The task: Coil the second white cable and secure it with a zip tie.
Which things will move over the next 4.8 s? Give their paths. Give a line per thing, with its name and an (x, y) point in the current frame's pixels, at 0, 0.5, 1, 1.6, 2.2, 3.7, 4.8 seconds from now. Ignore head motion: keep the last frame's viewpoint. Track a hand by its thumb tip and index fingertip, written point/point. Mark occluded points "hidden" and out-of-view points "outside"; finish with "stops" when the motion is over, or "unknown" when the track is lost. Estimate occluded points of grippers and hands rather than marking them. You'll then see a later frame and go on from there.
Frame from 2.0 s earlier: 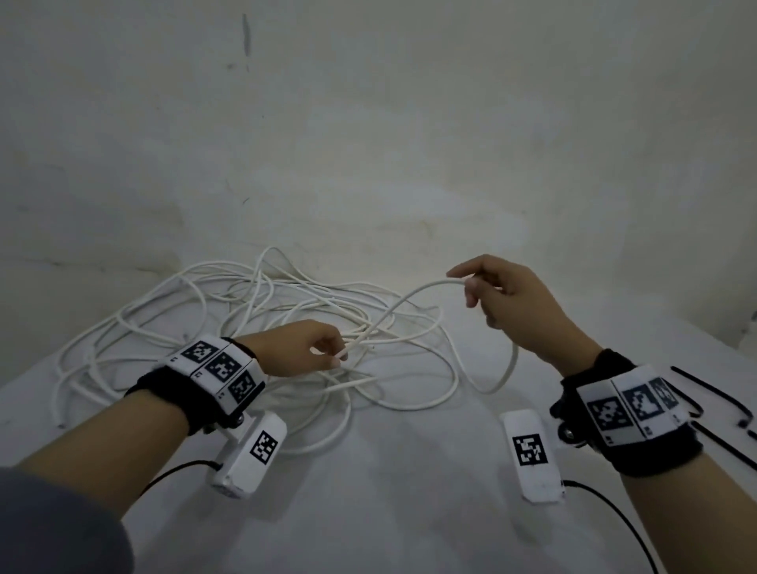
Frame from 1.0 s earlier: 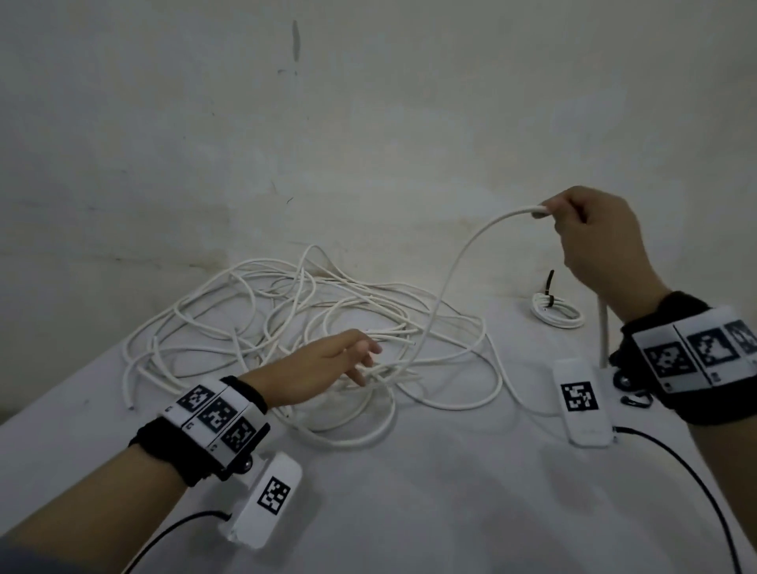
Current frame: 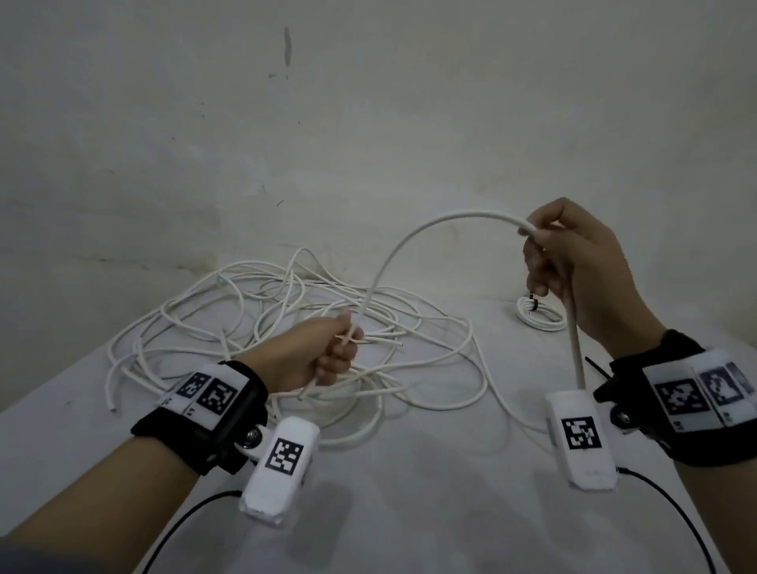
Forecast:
white cable: (467, 314) (464, 315) (398, 330) (410, 358) (389, 342) (416, 379) (374, 332)
left hand: (352, 312)/(358, 337) (335, 283)/(319, 305) (390, 287)/(396, 307) (394, 332)/(396, 359) (345, 303)/(344, 326) (404, 345)/(403, 377) (335, 297)/(343, 316)
right hand: (533, 238)/(532, 240) (553, 270)/(552, 279) (397, 390)/(397, 396) (406, 329)/(415, 338) (475, 323)/(470, 321) (427, 355)/(413, 338) (463, 348)/(454, 343)

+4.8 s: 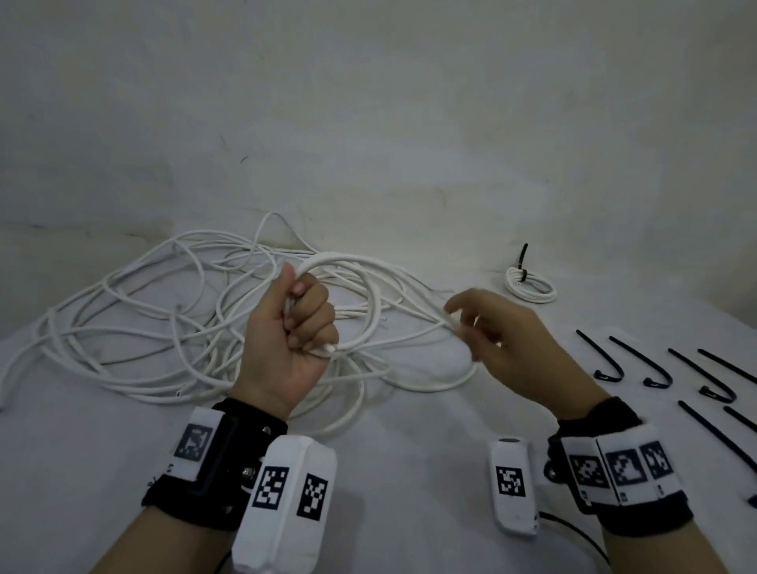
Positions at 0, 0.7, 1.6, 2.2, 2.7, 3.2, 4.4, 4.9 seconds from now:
white cable: (355, 308) (327, 290) (392, 358) (404, 366) (395, 351) (405, 356) (414, 341) (379, 338)
left hand: (307, 266)/(316, 288) (250, 258)/(258, 286) (381, 310)/(409, 350) (407, 324)/(382, 354) (362, 285)/(357, 338) (379, 304)/(401, 350) (406, 359)/(415, 329) (359, 296)/(364, 313)
right hand: (457, 325)/(447, 319) (478, 321)/(472, 316) (376, 352)/(386, 352) (400, 309)/(424, 310) (407, 322)/(397, 297) (421, 311)/(406, 296) (436, 299)/(424, 284) (438, 305)/(415, 294)

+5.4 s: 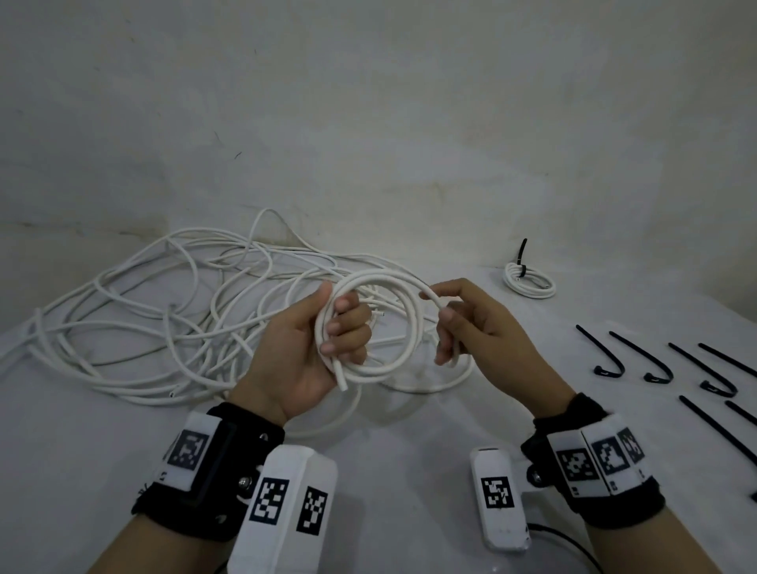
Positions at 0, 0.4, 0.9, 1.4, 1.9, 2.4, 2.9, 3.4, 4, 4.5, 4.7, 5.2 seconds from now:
white cable: (373, 327) (334, 297) (310, 286) (345, 307) (391, 358) (399, 356) (392, 342) (384, 351) (386, 347) (387, 356) (387, 352) (360, 314)
left hand: (349, 283)/(360, 304) (301, 265)/(314, 279) (271, 258)/(282, 274) (298, 269)/(314, 294) (385, 315)/(410, 346) (382, 309)/(386, 339) (376, 300)/(382, 322) (344, 279)/(343, 344) (355, 276)/(376, 318) (391, 318)/(369, 338) (381, 302)/(366, 336) (320, 258)/(318, 297)
right hand: (440, 307)/(423, 301) (466, 301)/(457, 289) (465, 315)/(446, 301) (382, 405)/(344, 389) (382, 382)/(404, 363) (426, 294)/(409, 291) (421, 320)/(400, 298) (400, 332)/(377, 282) (414, 320)/(383, 294) (421, 297)/(396, 291) (417, 286)/(396, 292) (475, 271)/(487, 282)

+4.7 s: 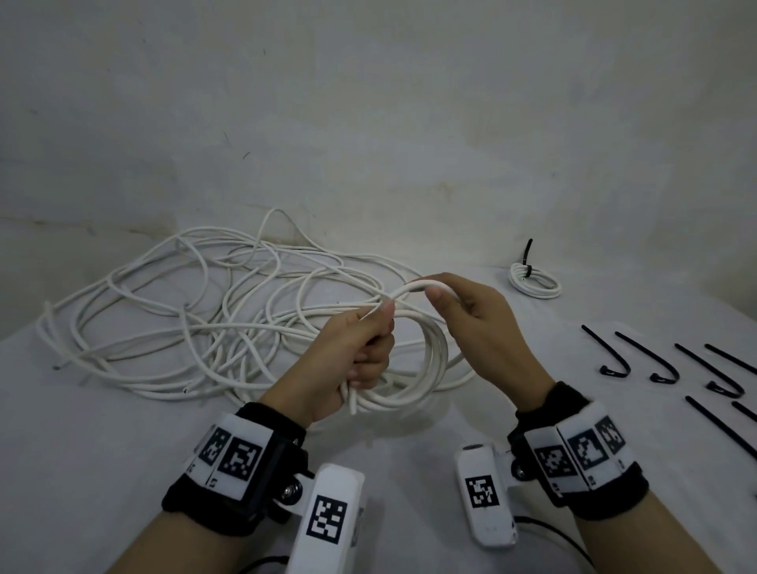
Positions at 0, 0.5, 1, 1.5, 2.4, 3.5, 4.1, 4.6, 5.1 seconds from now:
white cable: (396, 349) (369, 312) (341, 300) (337, 297) (361, 308) (405, 359) (412, 353) (403, 359) (430, 322)
left hand: (391, 301)/(375, 333) (332, 257)/(329, 295) (298, 254)/(304, 288) (284, 246)/(297, 284) (313, 261)/(327, 291) (383, 288)/(379, 346) (385, 294)/(393, 331) (372, 284)/(361, 336) (348, 269)/(385, 319)
right hand: (426, 285)/(405, 291) (483, 271)/(495, 281) (511, 287)/(514, 285) (536, 287)/(538, 286) (401, 396)/(385, 380) (375, 330)/(416, 299) (416, 288)/(409, 295) (415, 280)/(417, 334) (485, 244)/(478, 304)

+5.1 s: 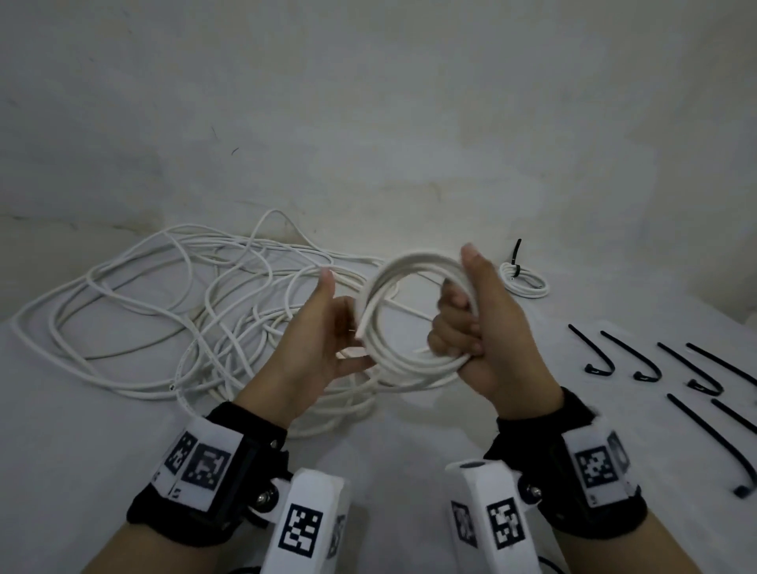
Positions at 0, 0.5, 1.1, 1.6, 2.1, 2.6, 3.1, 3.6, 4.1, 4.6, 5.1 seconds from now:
white cable: (416, 320) (446, 297) (449, 297) (414, 325) (405, 341) (392, 350) (385, 330) (383, 341) (388, 344) (378, 344) (376, 342)
left hand: (335, 265)/(371, 317) (378, 324)/(409, 335) (348, 272)/(368, 284) (372, 286)/(358, 282) (368, 293)/(376, 283) (372, 292)/(358, 330) (350, 279)/(341, 312) (356, 278)/(338, 316) (380, 288)/(377, 306) (358, 283)/(362, 307) (355, 282)/(354, 313)
right hand: (471, 242)/(464, 302) (512, 233)/(501, 291) (512, 246)/(499, 296) (457, 261)/(461, 315) (439, 267)/(452, 323) (420, 279)/(409, 318) (414, 293)/(417, 288) (396, 315)/(426, 305) (400, 316)/(398, 280) (400, 334)/(391, 276) (407, 294)/(417, 302)

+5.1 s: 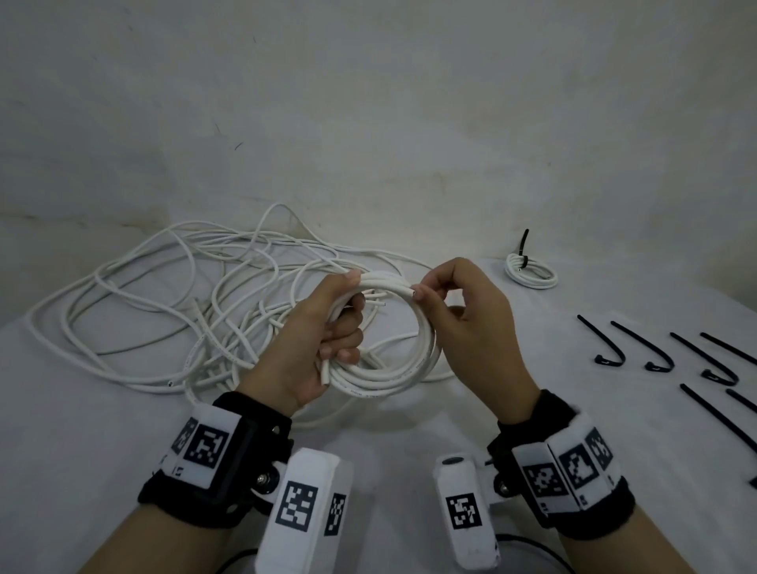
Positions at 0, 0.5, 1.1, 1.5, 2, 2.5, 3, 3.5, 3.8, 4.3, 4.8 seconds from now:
white cable: (381, 334) (390, 350) (416, 362) (399, 343) (391, 343) (391, 349) (426, 337) (463, 351) (455, 363) (458, 371) (459, 382)
black zip tie: (607, 341) (607, 341) (607, 341) (607, 341) (607, 341) (607, 341) (607, 341) (607, 341) (605, 338) (493, 278) (481, 297)
left hand: (359, 274)/(359, 305) (377, 280)/(364, 321) (388, 294)/(391, 331) (396, 292)/(371, 321) (374, 279)/(353, 316) (381, 287)/(359, 322) (413, 288)/(409, 319) (445, 288)/(448, 328) (437, 301)/(441, 341) (440, 306)/(443, 345) (454, 327)/(460, 327)
right hand: (411, 285)/(422, 292) (404, 310)/(394, 297) (435, 271)/(440, 285) (425, 280)/(439, 291) (401, 329)/(421, 322) (400, 333)/(400, 289) (427, 303)/(427, 287) (581, 284)/(582, 310) (613, 344)/(625, 337) (490, 297)/(503, 294) (465, 326)/(473, 322)

